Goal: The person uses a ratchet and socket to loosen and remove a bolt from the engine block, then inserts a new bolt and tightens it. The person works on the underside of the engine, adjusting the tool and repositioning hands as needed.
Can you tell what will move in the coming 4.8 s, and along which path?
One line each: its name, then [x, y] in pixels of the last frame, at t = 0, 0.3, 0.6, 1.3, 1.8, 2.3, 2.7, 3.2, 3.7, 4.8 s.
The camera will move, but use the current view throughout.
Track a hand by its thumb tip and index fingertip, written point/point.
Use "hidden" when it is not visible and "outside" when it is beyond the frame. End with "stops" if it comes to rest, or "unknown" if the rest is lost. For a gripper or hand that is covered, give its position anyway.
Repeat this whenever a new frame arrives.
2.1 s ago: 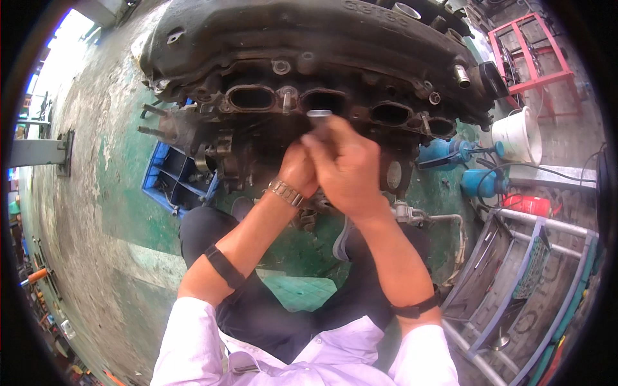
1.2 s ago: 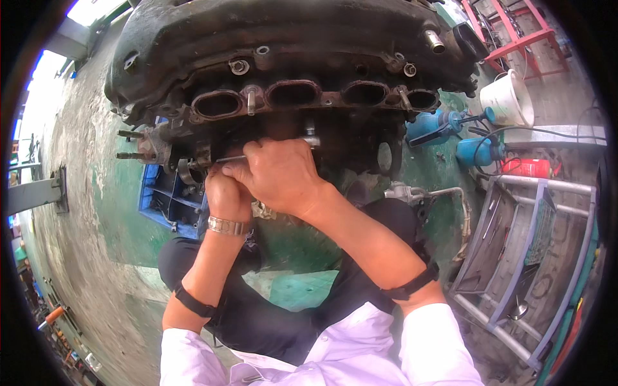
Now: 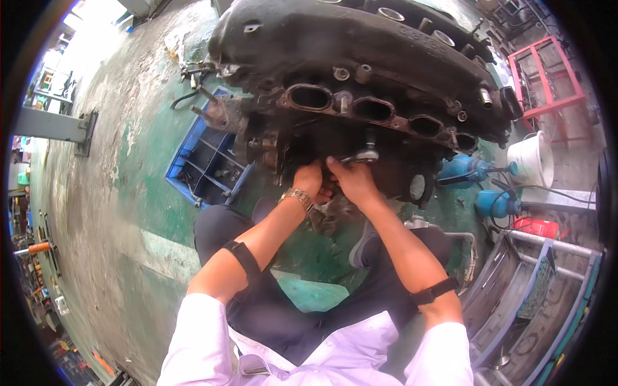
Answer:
chrome ratchet with socket: [344, 162] [341, 163] [361, 164] [398, 166] [406, 181] [434, 171] [432, 168] [430, 168] [435, 168] [438, 163]
left hand: [334, 175]/[328, 178] [324, 174]/[322, 181] [319, 161]/[321, 170] [375, 143]/[372, 144] [374, 148]/[371, 153] [363, 138]/[362, 140] [362, 132]/[362, 139] [358, 130]/[364, 135] stops
right hand: [328, 160]/[334, 171] [328, 164]/[330, 170] [342, 169]/[348, 171] [396, 169]/[403, 162] [401, 187]/[413, 181] [419, 179]/[427, 184] [419, 174]/[424, 179] [416, 174]/[427, 180] [421, 171]/[427, 178] [425, 167]/[429, 172]

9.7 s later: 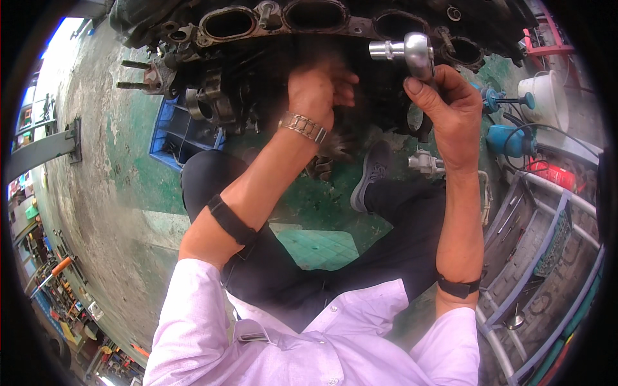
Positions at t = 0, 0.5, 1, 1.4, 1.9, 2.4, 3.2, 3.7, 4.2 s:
chrome ratchet with socket: [425, 76] [422, 76] [425, 76] [426, 76] [433, 74] [442, 72] [454, 73] stops
left hand: [328, 62]/[340, 65] [331, 58]/[346, 66] [335, 60]/[346, 67] [339, 52]/[343, 64] [344, 53]/[343, 63] [343, 52]/[343, 63] [338, 49]/[342, 58] [343, 45]/[342, 53] [343, 45]/[342, 53]
right hand: [406, 86]/[415, 83] [406, 83]/[413, 85] [409, 83]/[416, 84] [409, 86]/[419, 85] [416, 84]/[424, 85] [423, 80]/[429, 80] [432, 78]/[438, 78] stops

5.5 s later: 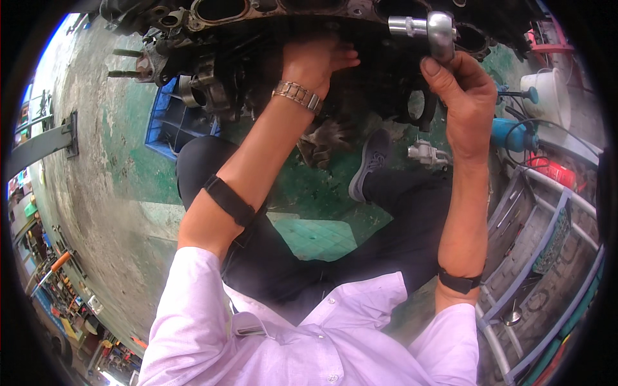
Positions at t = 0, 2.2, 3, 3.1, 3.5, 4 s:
chrome ratchet with socket: [443, 59] [390, 93] [400, 97] [404, 99] [403, 107] [401, 102]
steel bolt: hidden [317, 65] [350, 79] [353, 84] [357, 101] [356, 97]
left hand: [335, 37]/[337, 30] [327, 76]/[335, 62] [268, 145]/[268, 143] [262, 144]/[261, 142] [276, 146]/[276, 138] [287, 145]/[282, 139]
right hand: [424, 67]/[431, 71] [361, 72]/[355, 74] [367, 81]/[362, 81] [369, 87]/[365, 84] [371, 107]/[369, 100] [369, 104]/[365, 98]

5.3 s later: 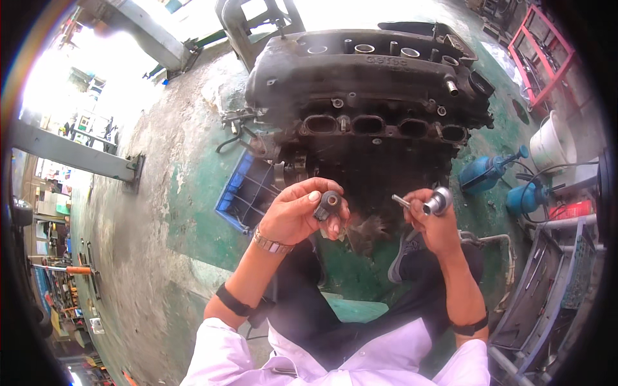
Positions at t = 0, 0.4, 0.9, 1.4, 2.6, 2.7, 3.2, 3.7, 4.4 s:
chrome ratchet with socket: [431, 214] [417, 232] [403, 226] [403, 229] [397, 230] [396, 229] [398, 228] [404, 228] [408, 227]
steel bolt: [401, 201] [389, 218] [371, 216] [372, 220] [371, 225] [371, 226] [371, 225] [368, 224] [380, 224]
black and brass ring sensor: [328, 205] [348, 215] [354, 215] [358, 223] [368, 223] [369, 224] [370, 224] [374, 225] [377, 230]
left hand: [314, 192]/[340, 187] [339, 205]/[355, 208] [344, 203]/[358, 211] [350, 212]/[358, 212] [363, 232]/[369, 213] [363, 232]/[369, 214] [364, 230]/[370, 214] [365, 230]/[372, 215] [368, 229]/[379, 223]
right hand: [408, 206]/[405, 202] [399, 226]/[396, 219] [382, 219]/[380, 216] [381, 224]/[380, 218] [377, 233]/[378, 218] [377, 232]/[377, 217] [375, 236]/[378, 218] [381, 230]/[385, 221] [387, 224]/[388, 221]

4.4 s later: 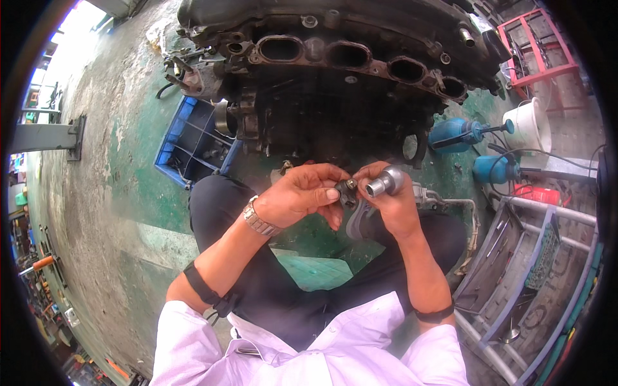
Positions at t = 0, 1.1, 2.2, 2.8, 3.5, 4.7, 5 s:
chrome ratchet with socket: [386, 190] [384, 193] [380, 188] [379, 188] [380, 185] [376, 171] [392, 170]
steel bolt: [351, 184] [350, 207] [338, 175] [349, 178] [346, 172] [342, 143] hidden
black and brass ring sensor: [348, 192] [350, 195] [347, 179] [349, 178] [346, 172] [348, 150] [364, 141]
left hand: [337, 191]/[350, 182] [336, 186]/[364, 196] [344, 188]/[343, 168] [347, 191]/[347, 167] [348, 192]/[352, 162] [344, 151]/[342, 143] [366, 139]/[363, 136]
right hand: [361, 184]/[361, 180] [356, 191]/[361, 184] [355, 184]/[358, 174] [354, 183]/[354, 172] [357, 179]/[356, 168] [353, 157]/[354, 152] [370, 154]/[372, 149]

